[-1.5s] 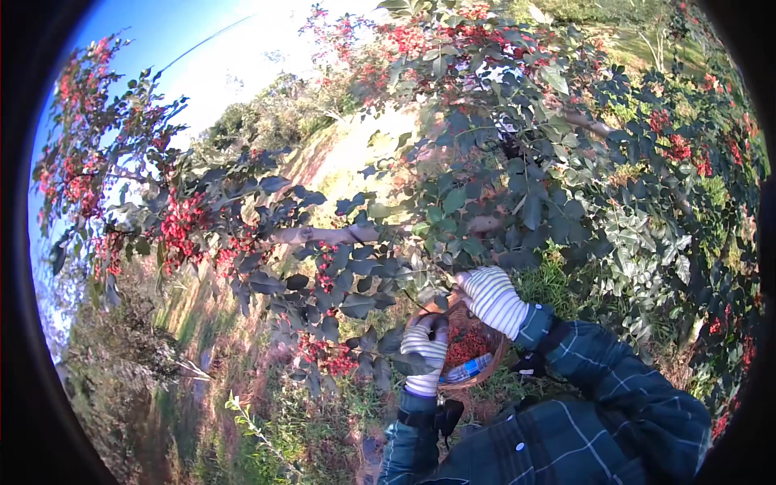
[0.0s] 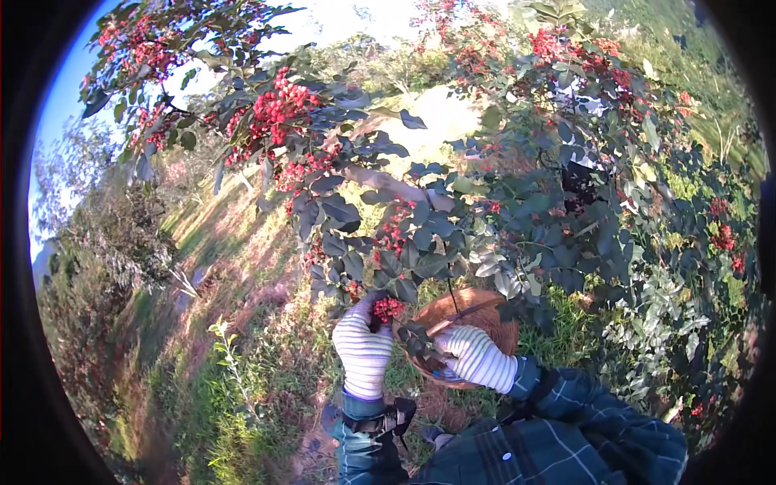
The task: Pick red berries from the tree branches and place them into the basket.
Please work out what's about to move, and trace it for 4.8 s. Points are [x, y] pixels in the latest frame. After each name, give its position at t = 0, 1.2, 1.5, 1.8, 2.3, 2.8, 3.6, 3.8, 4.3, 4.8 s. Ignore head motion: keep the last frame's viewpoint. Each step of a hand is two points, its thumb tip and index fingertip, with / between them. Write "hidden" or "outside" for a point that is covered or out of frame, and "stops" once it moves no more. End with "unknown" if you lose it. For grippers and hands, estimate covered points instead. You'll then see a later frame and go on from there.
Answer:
red berry cluster: [387, 309] [387, 332] [382, 314] hidden hidden hidden hidden hidden hidden hidden
left hand: [386, 320]/[385, 297] [390, 334]/[394, 309] [379, 309]/[384, 297] [309, 303]/[310, 300] [360, 304]/[354, 299] [361, 293]/[352, 289] [373, 286]/[364, 284] [371, 292]/[366, 292] [365, 307]/[366, 311] [362, 294]/[375, 285]
right hand: [438, 363]/[435, 347] [448, 356]/[445, 346] [448, 357]/[445, 345] [452, 352]/[449, 340] [451, 354]/[446, 338] [452, 359]/[446, 344] [454, 358]/[449, 344] stops

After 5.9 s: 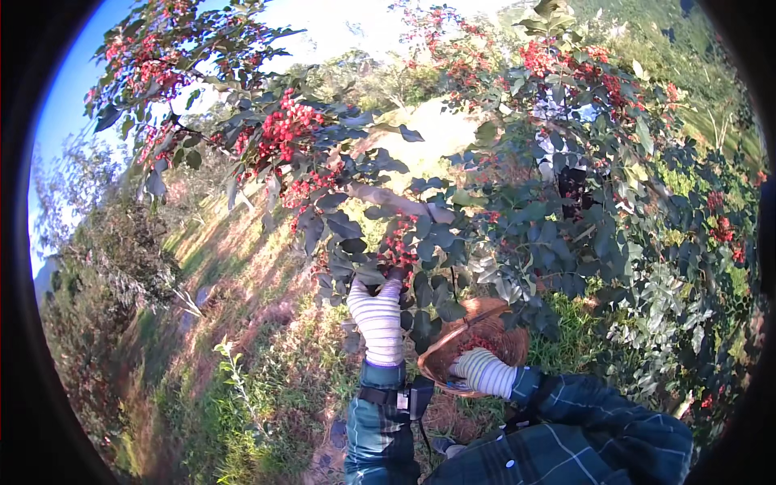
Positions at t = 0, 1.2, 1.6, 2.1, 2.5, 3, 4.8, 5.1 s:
red berry cluster: [398, 246] [393, 248] [396, 258] [396, 248] [396, 248] [394, 247] [389, 276] [377, 272]
left hand: [397, 268]/[386, 268] [377, 263]/[376, 253] [372, 280]/[372, 276] [386, 281]/[382, 276] [388, 275]/[382, 267] [379, 280]/[380, 269] [388, 280]/[382, 272] [385, 276]/[375, 273]
right hand: [460, 380]/[453, 370] [470, 367]/[455, 353] [461, 314]/[453, 299] [418, 210]/[419, 198] [415, 213]/[419, 209] [401, 219]/[418, 211] [406, 224]/[414, 215] [404, 220]/[419, 217]

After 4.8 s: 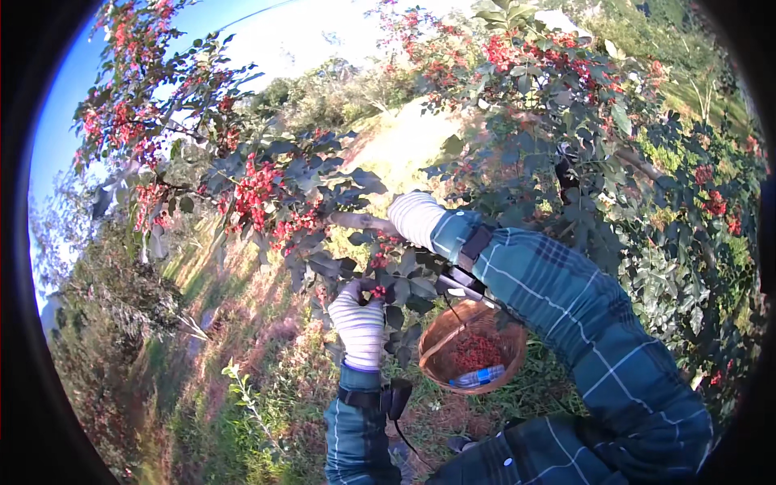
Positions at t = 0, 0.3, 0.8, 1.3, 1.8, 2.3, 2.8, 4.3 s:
red berry cluster: [377, 291] [366, 287] [339, 263] [365, 251] [367, 249] [364, 248] [368, 258] [434, 365]
left hand: [379, 293]/[372, 285] [376, 288]/[366, 286] [357, 263]/[355, 255] [372, 259]/[359, 250] [365, 251]/[363, 232] [363, 250]/[361, 237] [374, 258]/[370, 244] [452, 351]/[443, 349]
right hand: [393, 234]/[400, 224] [390, 231]/[405, 226] [407, 234]/[407, 230] [411, 238]/[407, 229] [414, 242]/[409, 231] [394, 229]/[403, 226] [400, 231]/[402, 225] [462, 357]/[460, 335]

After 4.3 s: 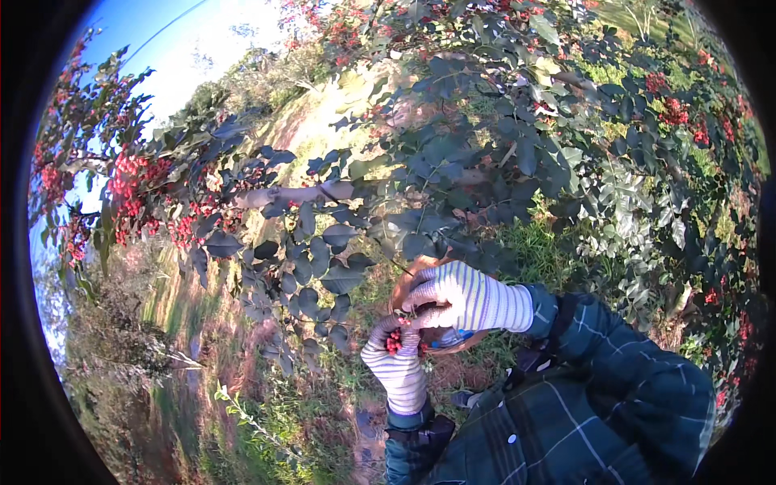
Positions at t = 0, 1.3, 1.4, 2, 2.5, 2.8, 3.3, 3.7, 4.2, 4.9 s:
red berry cluster: [394, 341] [434, 329] [425, 321] hidden hidden hidden hidden hidden hidden hidden
left hand: [410, 321]/[399, 321] [436, 313]/[436, 303] [427, 307]/[428, 299] [411, 369]/[413, 367] [436, 409]/[434, 411] [439, 407]/[438, 408] [435, 399]/[434, 399] [436, 399]/[435, 398] [438, 402]/[438, 400] [395, 379]/[393, 373]
right hand: [417, 329]/[410, 304] [486, 294]/[489, 282] [498, 298]/[504, 283] [316, 186]/[299, 181] [299, 204]/[301, 193] [324, 200]/[311, 200] [322, 187]/[310, 180] [312, 171]/[302, 166] [316, 218]/[317, 198] [283, 170]/[295, 166]

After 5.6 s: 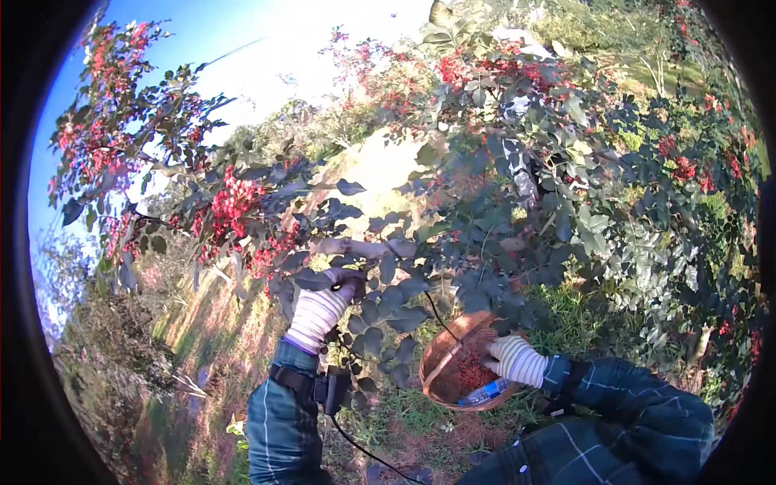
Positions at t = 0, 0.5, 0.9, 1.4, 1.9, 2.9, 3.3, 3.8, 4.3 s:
leafy berry tree branch: [366, 249] [366, 249] [366, 249] [366, 249] [364, 242] [384, 280] [381, 278] [375, 280] [381, 277]
left hand: [355, 282]/[356, 277] [346, 287]/[351, 271] [340, 286]/[345, 274] [427, 389]/[419, 380] [410, 402]/[411, 401] [308, 409]/[305, 406] [356, 370]/[350, 354] [363, 377]/[352, 357] [399, 370]/[394, 363]
right hand: [483, 363]/[486, 351] [538, 373]/[535, 365] [534, 376]/[532, 370] [533, 378]/[533, 371] [434, 362]/[425, 354] [389, 339]/[374, 317] [391, 335]/[374, 318] [380, 344]/[361, 320] [374, 340]/[359, 317]

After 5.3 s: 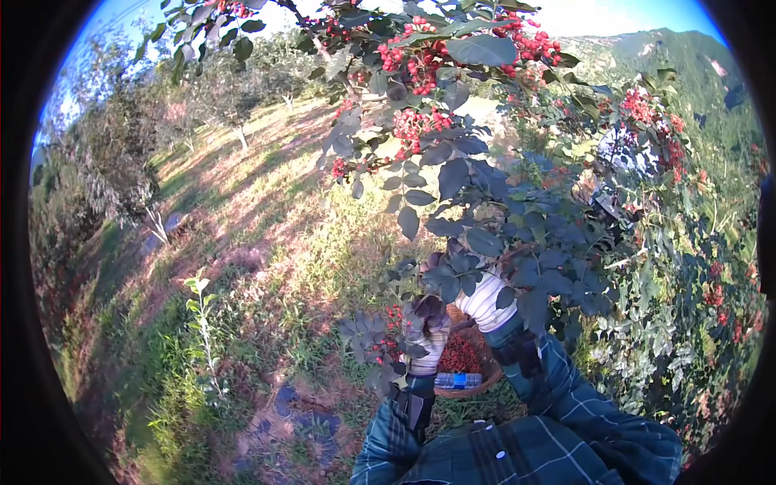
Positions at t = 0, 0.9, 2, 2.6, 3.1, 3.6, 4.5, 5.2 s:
red berry cluster: [388, 339] [388, 339] [388, 339] [388, 339] [388, 339] [383, 327] [380, 323] [430, 365]
leafy berry tree branch: [485, 204] [477, 188] [476, 188] [477, 182] [474, 177] [472, 175] [477, 172] [496, 180]
left hand: [417, 307]/[423, 311] [393, 322]/[389, 301] [402, 317]/[405, 294] [370, 322]/[368, 315] [342, 322]/[345, 317] [364, 332]/[366, 314] [359, 327]/[353, 314] [408, 350]/[409, 345]
right hand: [461, 256]/[440, 246] [454, 267]/[444, 245] [450, 272]/[438, 246] [450, 269]/[439, 251] [439, 261]/[429, 244] [435, 261]/[425, 246] [439, 271]/[429, 260] [441, 287]/[430, 279]

